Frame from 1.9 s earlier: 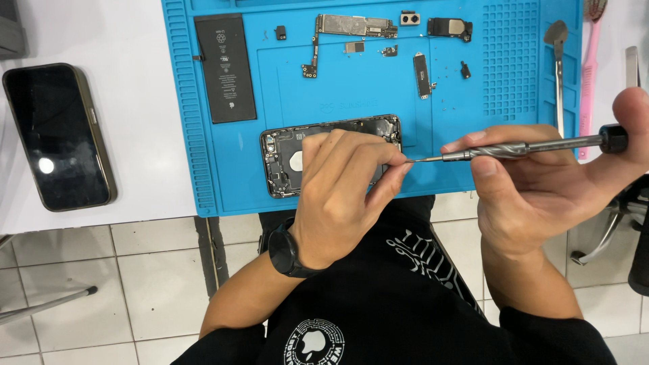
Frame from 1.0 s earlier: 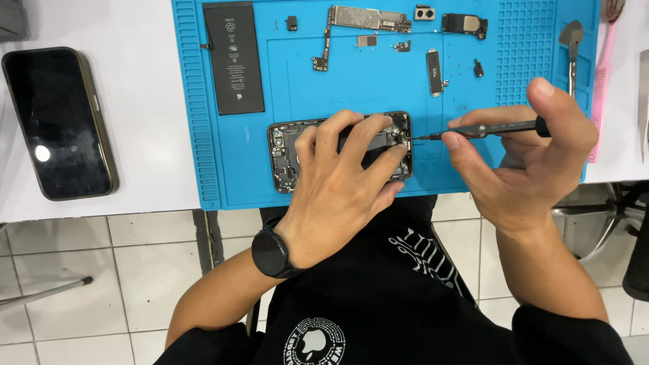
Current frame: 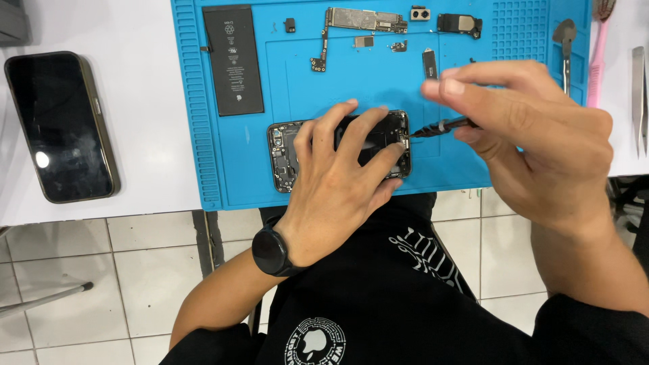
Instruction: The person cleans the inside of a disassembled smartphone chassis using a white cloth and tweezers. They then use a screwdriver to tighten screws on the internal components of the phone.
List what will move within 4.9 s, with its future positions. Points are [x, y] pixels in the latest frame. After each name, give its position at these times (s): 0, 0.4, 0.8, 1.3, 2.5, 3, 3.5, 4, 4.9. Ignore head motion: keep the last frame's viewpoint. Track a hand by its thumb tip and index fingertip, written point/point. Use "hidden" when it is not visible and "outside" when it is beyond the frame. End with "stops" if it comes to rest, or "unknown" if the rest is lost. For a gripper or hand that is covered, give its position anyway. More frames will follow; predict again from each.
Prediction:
silver precision screwdriver with black cap: [453, 124] [453, 123] [452, 126] [444, 124] [579, 89] [562, 85] [508, 130] [487, 133] [483, 135]
left hand: [391, 179]/[395, 151] [392, 178]/[396, 151] [391, 178]/[395, 152] [397, 175]/[396, 150] [395, 175]/[399, 148] [410, 168]/[399, 143] [399, 156]/[392, 151] [395, 153]/[387, 155] [392, 152]/[386, 158]
right hand: [460, 114]/[448, 91] [451, 122]/[445, 96] [455, 121]/[442, 98] [434, 131]/[438, 97] [548, 65]/outside [532, 68]/[643, 39] [482, 116]/[577, 83] [462, 121]/[549, 88] [461, 124]/[541, 92]

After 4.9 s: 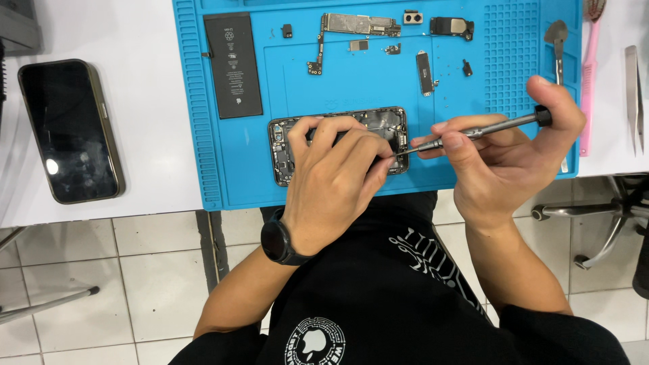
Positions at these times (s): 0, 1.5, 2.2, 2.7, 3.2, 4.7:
silver precision screwdriver with black cap: [475, 133] [441, 143] [443, 138] [433, 148] [446, 135] [442, 138]
left hand: [388, 152]/[381, 158] [400, 172]/[394, 142] [400, 173]/[394, 143] [400, 171]/[394, 141] [399, 171]/[395, 143] [401, 173]/[397, 147]
right hand: [453, 123]/[528, 91] [458, 151]/[471, 117] [439, 143]/[465, 116] [448, 145]/[440, 132] [478, 131]/[467, 103] [434, 139]/[458, 111]

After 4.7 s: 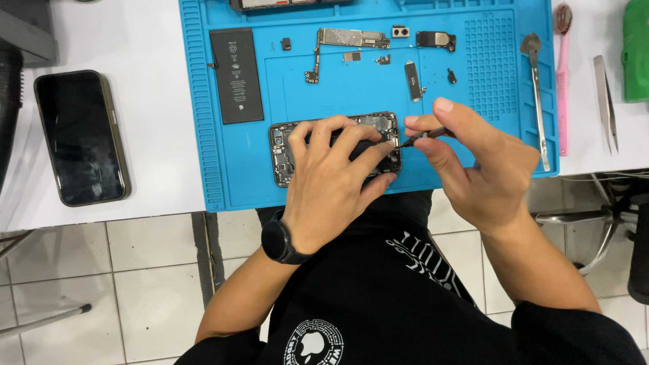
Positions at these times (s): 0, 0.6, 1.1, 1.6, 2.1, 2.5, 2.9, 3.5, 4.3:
silver precision screwdriver with black cap: [428, 135] [436, 130] [520, 86] [516, 87] [469, 120] [457, 124] [457, 124] [458, 126] [455, 130]
left hand: [393, 172]/[388, 147] [395, 172]/[390, 145] [394, 162]/[386, 141] [391, 158]/[381, 143] [384, 151]/[376, 146] [380, 148]/[373, 151] stops
right hand: [421, 137]/[441, 109] [421, 134]/[460, 96] [506, 77]/[582, 45] [501, 77]/[574, 44] [458, 118]/[522, 80] [447, 121]/[508, 84] [443, 121]/[505, 84] [445, 123]/[507, 87] [438, 129]/[503, 95]

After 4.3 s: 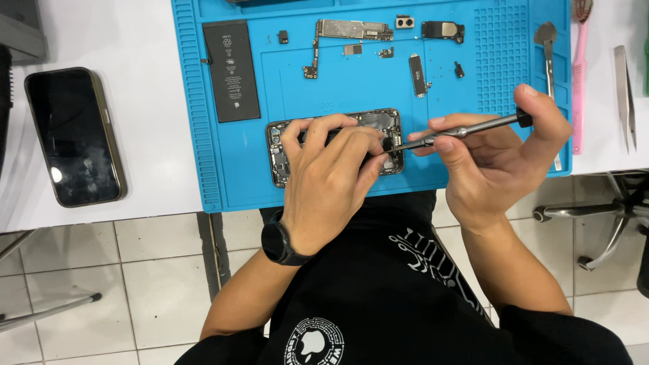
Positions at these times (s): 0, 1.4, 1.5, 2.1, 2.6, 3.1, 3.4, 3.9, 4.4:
silver precision screwdriver with black cap: [460, 133] [454, 143] [448, 145] [442, 147] [431, 150] [442, 141] [437, 144] [432, 141] [425, 142]
left hand: [382, 149]/[374, 153] [396, 171]/[390, 143] stops
right hand: [442, 131]/[514, 96] [435, 144]/[502, 119] [434, 152]/[489, 125] [444, 152]/[474, 127] [444, 145]/[454, 136] [453, 142]/[470, 116] [442, 137]/[462, 118] [432, 143]/[455, 113] [417, 150]/[436, 118]

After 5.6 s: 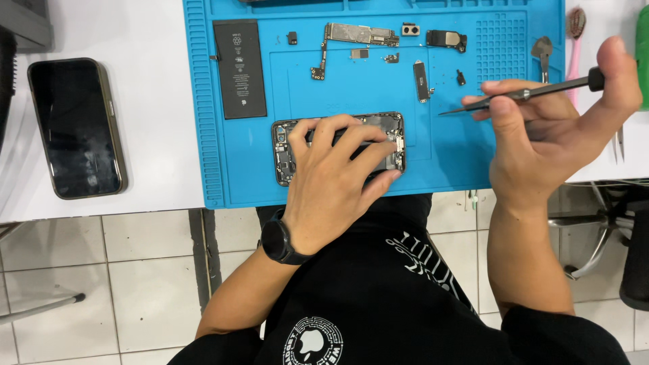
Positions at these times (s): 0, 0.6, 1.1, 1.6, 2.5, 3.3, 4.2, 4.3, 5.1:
silver precision screwdriver with black cap: [523, 94] [519, 85] [483, 124] [464, 131] [463, 130] [462, 121] [440, 129] [449, 121] [446, 126]
left hand: [397, 170]/[388, 151] [395, 161]/[389, 142] [396, 157]/[383, 144] [388, 154]/[377, 153] [387, 152]/[377, 154] [393, 164]/[393, 147] [393, 164]/[392, 148] [394, 165]/[392, 149] [394, 171]/[397, 123]
right hand: [502, 87]/[606, 55] [503, 78]/[595, 49] [465, 120]/[554, 87] [447, 127]/[527, 91] [444, 129]/[524, 89] [433, 114]/[509, 90] [446, 120]/[464, 105] [445, 117]/[475, 90] [459, 120]/[468, 98]

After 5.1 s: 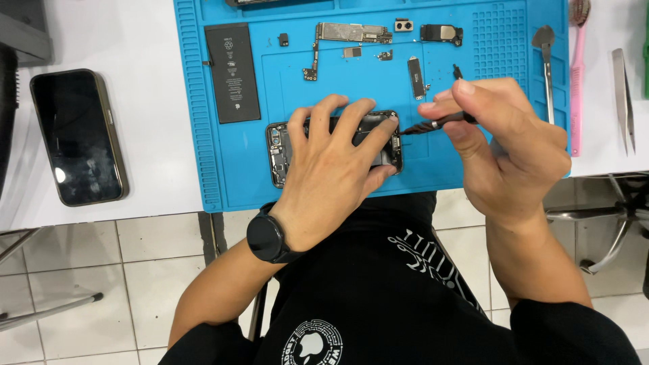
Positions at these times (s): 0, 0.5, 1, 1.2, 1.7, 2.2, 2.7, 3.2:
silver precision screwdriver with black cap: [437, 124] [438, 127] [433, 124] [434, 122] [424, 125] [541, 3] outside outside
left hand: [390, 169]/[391, 121] [389, 170]/[390, 120] [391, 171]/[389, 121] [391, 172]/[390, 120] [395, 182]/[389, 119] [395, 186]/[386, 124] [394, 156]/[386, 123] [393, 150]/[390, 123]
right hand: [450, 117]/[457, 94] [445, 117]/[458, 100] [444, 119]/[451, 97] [437, 119]/[448, 93] [413, 132]/[430, 103] outside outside outside

